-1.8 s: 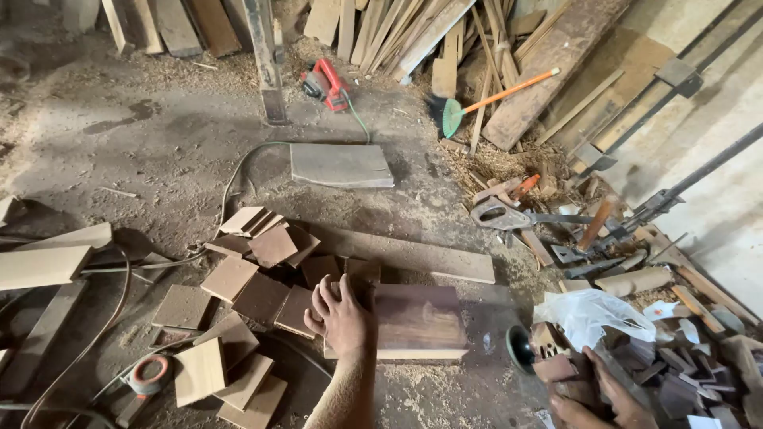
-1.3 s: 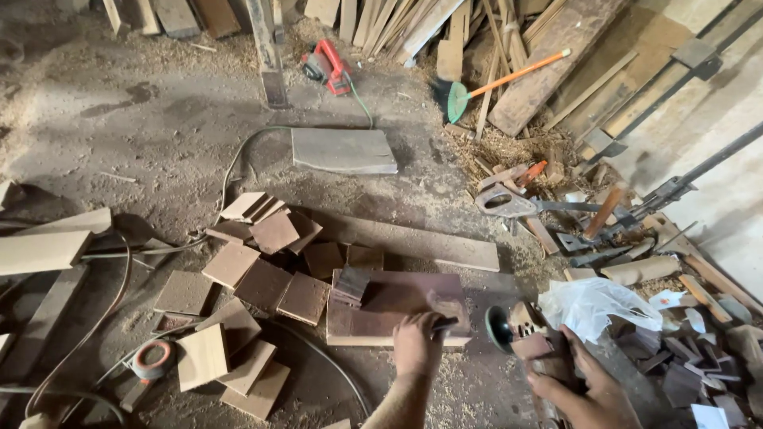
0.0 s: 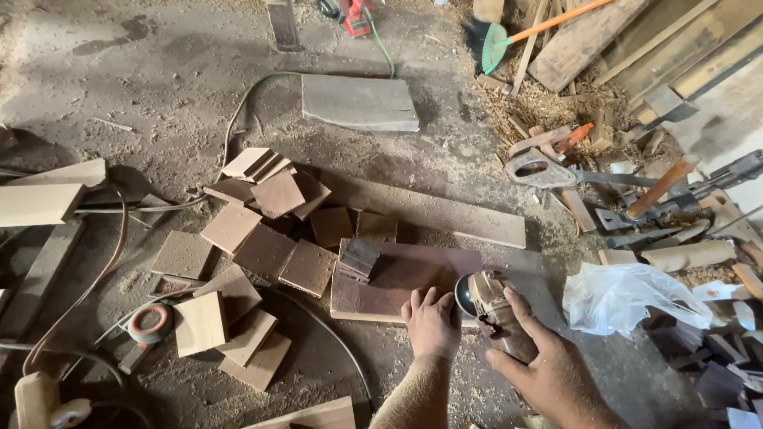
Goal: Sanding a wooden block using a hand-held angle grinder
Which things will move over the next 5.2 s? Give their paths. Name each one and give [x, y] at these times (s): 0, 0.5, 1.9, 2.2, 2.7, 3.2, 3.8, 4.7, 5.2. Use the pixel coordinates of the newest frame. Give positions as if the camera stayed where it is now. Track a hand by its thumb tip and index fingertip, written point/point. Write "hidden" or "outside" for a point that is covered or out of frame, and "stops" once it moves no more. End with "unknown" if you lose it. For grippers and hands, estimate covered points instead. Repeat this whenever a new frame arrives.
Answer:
angle grinder: [502, 322] [513, 310] [515, 305] [543, 313] [548, 328] [519, 311] [505, 311] [541, 305] [550, 321]
small dark wooden block: [455, 306] [460, 302] [462, 300] [469, 296] [466, 295] [458, 305] [457, 303] [467, 293] [465, 292]
right hand: [495, 361]/[509, 292] [501, 349]/[520, 277] [499, 335]/[525, 270] [525, 341]/[559, 275] [532, 360]/[567, 295] [504, 341]/[534, 281] [495, 347]/[513, 280] [522, 332]/[556, 272] [536, 352]/[568, 291]

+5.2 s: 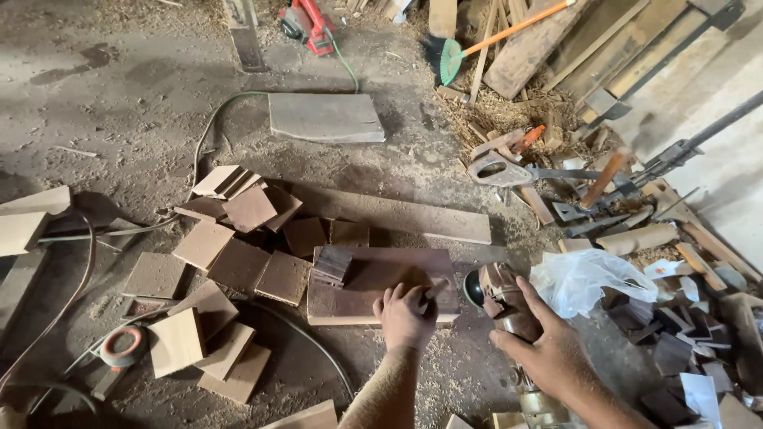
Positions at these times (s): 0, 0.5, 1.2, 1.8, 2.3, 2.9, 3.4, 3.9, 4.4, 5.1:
angle grinder: [509, 310] [479, 300] [480, 296] [480, 292] [511, 307] [479, 300] [461, 303] [505, 301] [505, 308] [466, 296]
left hand: [431, 300]/[429, 296] [431, 302]/[426, 295] [429, 304]/[425, 299] [429, 304]/[425, 303] [425, 296]/[422, 289] [431, 302]/[426, 293] [429, 298]/[424, 302] [426, 298]/[434, 286] [439, 303]/[410, 286] [437, 305]/[417, 300]
right hand: [498, 339]/[524, 280] [467, 329]/[487, 269] [469, 325]/[486, 267] [466, 316]/[487, 256] [496, 334]/[525, 272] [468, 331]/[489, 273] [453, 337]/[467, 271] [491, 327]/[518, 267] [491, 332]/[517, 268] [453, 320]/[473, 267]

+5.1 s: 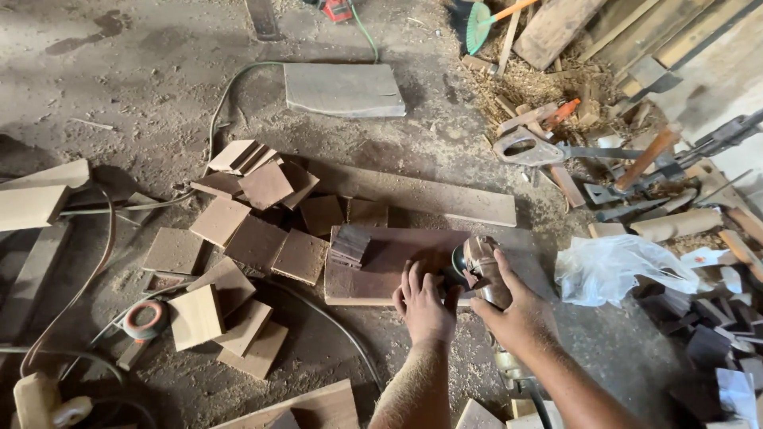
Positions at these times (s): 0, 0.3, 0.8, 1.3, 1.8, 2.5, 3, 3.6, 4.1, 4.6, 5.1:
left hand: [458, 288]/[438, 282] [454, 285]/[438, 286] [453, 289]/[443, 292] [453, 288]/[443, 291] [452, 286]/[436, 290] [457, 286]/[420, 279] [457, 289]/[419, 275] stops
right hand: [477, 305]/[499, 251] [474, 306]/[500, 251] [464, 302]/[495, 252] [464, 306]/[493, 254] [466, 305]/[497, 256] [470, 310]/[503, 260] [474, 314]/[508, 264] [465, 305]/[500, 256] [464, 309]/[496, 257] [469, 310]/[505, 261] [475, 316]/[510, 266]

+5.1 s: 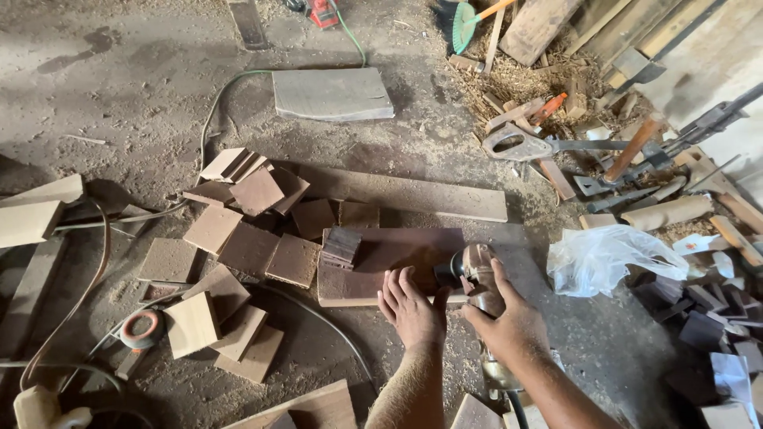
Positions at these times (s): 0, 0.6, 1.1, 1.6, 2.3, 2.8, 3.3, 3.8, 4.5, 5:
angle grinder: [484, 288] [539, 307] [527, 309] [494, 294] [469, 281] [463, 280] [457, 282] [451, 284] [468, 274] [499, 282]
small dark wooden block: [428, 281] [450, 281] [452, 279] [447, 280] [436, 294] [434, 296] [433, 295] [429, 297] [436, 280] [444, 274]
left hand: [449, 289]/[409, 271] [459, 287]/[431, 264] [460, 288]/[438, 249] [449, 288]/[436, 272] [447, 289]/[375, 275] [447, 291]/[374, 273] [431, 295]/[377, 279] [432, 283]/[374, 275] [444, 296]/[380, 271] [447, 292]/[426, 262]
right hand: [466, 313]/[499, 261] [517, 328]/[560, 278] [506, 331]/[550, 279] [475, 314]/[516, 266] [447, 301]/[474, 253] [443, 304]/[465, 253] [445, 305]/[471, 251] [440, 310]/[463, 256] [447, 295]/[470, 247] [474, 298]/[508, 251]

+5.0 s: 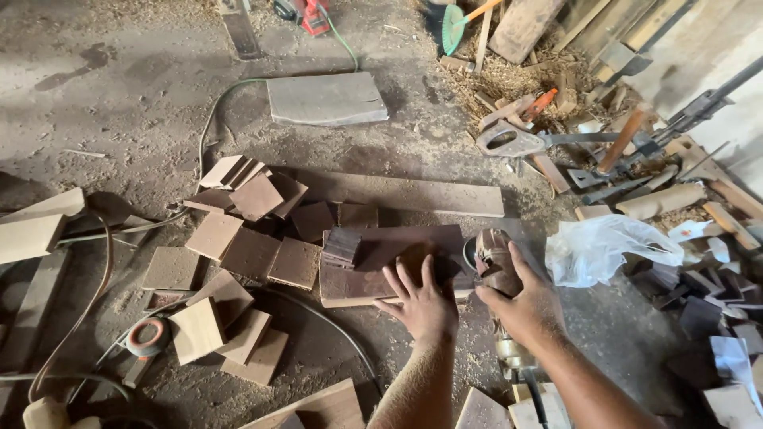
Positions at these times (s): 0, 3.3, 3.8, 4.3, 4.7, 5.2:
angle grinder: [498, 273] hidden hidden [679, 316] [621, 320] [547, 318]
small dark wooden block: [445, 269] hidden [422, 168] [448, 222] [426, 262] [422, 265]
left hand: [449, 286]/[427, 258] [382, 205]/[365, 186] [424, 175]/[409, 169] [444, 226]/[442, 230] [423, 268]/[410, 264] [426, 276]/[409, 252]

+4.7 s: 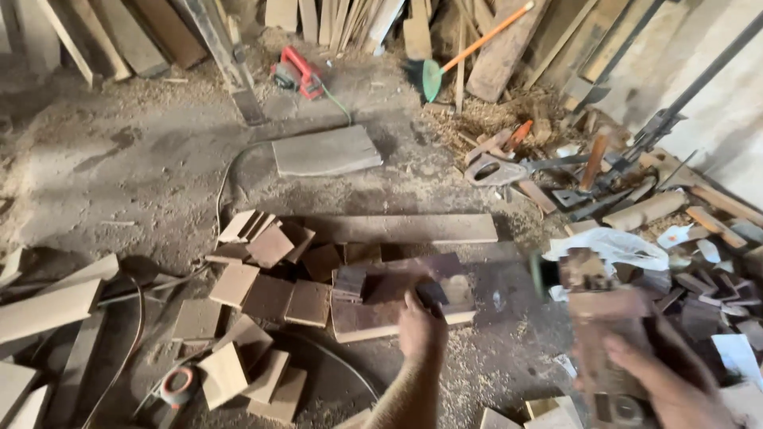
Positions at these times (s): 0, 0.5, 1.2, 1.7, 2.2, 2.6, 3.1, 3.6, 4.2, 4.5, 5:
angle grinder: [608, 334] [543, 338] [520, 315] [497, 302] [522, 300] [511, 294] [506, 291] [493, 297] [479, 294] [472, 291] [485, 294]
small dark wooden block: [430, 293] [427, 296] [440, 295] [440, 304] [457, 290] [460, 289] [456, 299] [450, 294] [446, 302] [444, 300] [448, 296]
left hand: [427, 299]/[416, 296] [432, 307]/[414, 285] [440, 289]/[422, 290] [452, 318]/[433, 292] [447, 299]/[451, 273] [462, 301]/[452, 295] [461, 312]/[444, 301] [459, 307]/[451, 309] stops
right hand: [619, 352]/[616, 302] [542, 361]/[528, 325] [513, 351]/[527, 289] [498, 336]/[499, 273] [520, 336]/[530, 279] [508, 329]/[519, 275] [501, 324]/[512, 268] [493, 329]/[496, 271] [481, 327]/[484, 271] [472, 321]/[475, 266] [485, 325]/[488, 270]

